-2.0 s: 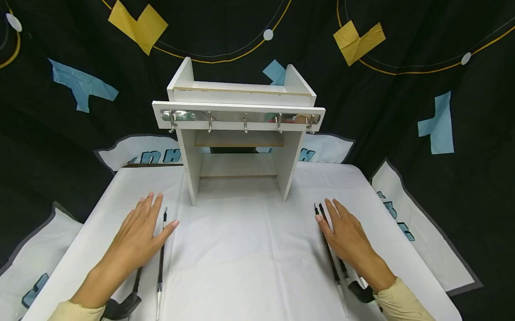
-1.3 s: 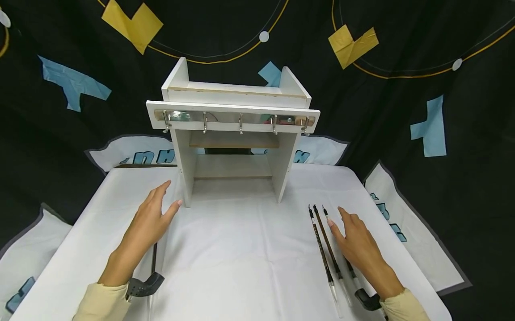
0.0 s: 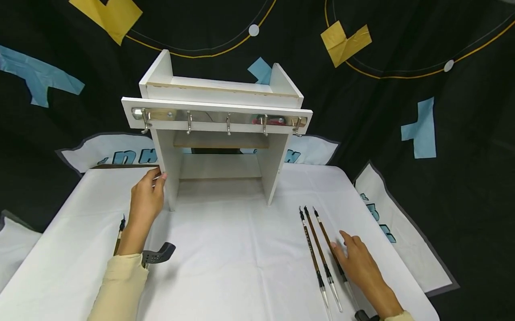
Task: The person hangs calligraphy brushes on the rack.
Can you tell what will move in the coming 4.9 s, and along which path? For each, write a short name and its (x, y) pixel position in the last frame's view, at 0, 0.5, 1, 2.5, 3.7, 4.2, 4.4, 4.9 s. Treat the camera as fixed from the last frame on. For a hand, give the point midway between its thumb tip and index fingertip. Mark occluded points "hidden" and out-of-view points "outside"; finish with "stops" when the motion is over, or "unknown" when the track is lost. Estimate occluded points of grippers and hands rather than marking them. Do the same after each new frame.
brown calligraphy brush with white band: (332, 253) (332, 253) (332, 251) (332, 250) (328, 221) (318, 208) (315, 204) (311, 202)
right hand: (329, 237) (327, 243) (324, 247) (325, 246) (321, 224) (313, 213) (309, 210) (305, 205)

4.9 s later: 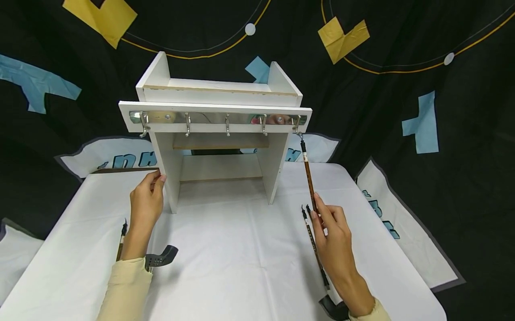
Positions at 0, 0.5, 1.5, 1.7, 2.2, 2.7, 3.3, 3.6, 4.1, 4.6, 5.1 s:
brown calligraphy brush with white band: (313, 201) (312, 199) (310, 198) (310, 198) (308, 198) (308, 197) (309, 198) (309, 198) (307, 198) (302, 196) (296, 193)
right hand: (307, 204) (305, 202) (304, 201) (304, 202) (302, 202) (302, 202) (302, 202) (302, 202) (300, 200) (295, 200) (289, 197)

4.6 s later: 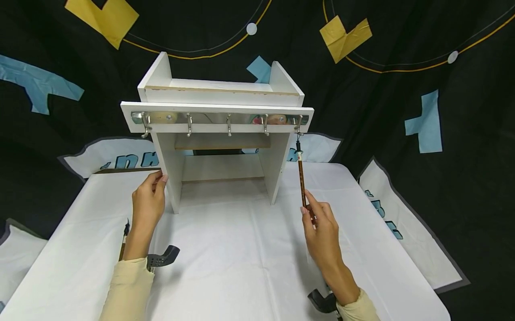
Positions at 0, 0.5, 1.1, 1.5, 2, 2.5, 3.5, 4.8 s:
brown calligraphy brush with white band: (303, 196) (298, 193) (291, 187) (287, 182) (286, 180) stops
right hand: (297, 200) (291, 197) (285, 190) (279, 186) (276, 185) (276, 185) (304, 199) (318, 238)

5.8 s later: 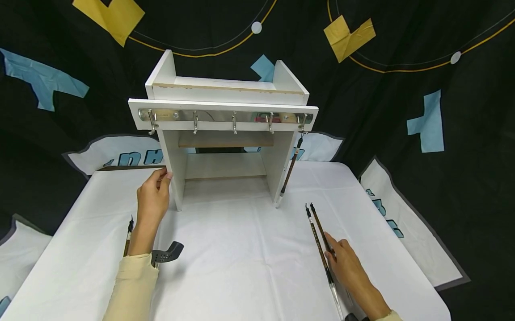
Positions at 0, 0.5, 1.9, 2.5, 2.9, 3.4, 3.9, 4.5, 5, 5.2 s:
brown calligraphy brush with black ends: (330, 250) (328, 249) (333, 237) (328, 224) (319, 219) (304, 212) (288, 201) (285, 200) stops
right hand: (318, 242) (320, 244) (324, 232) (320, 224) (312, 221) (298, 214) (283, 205) stops

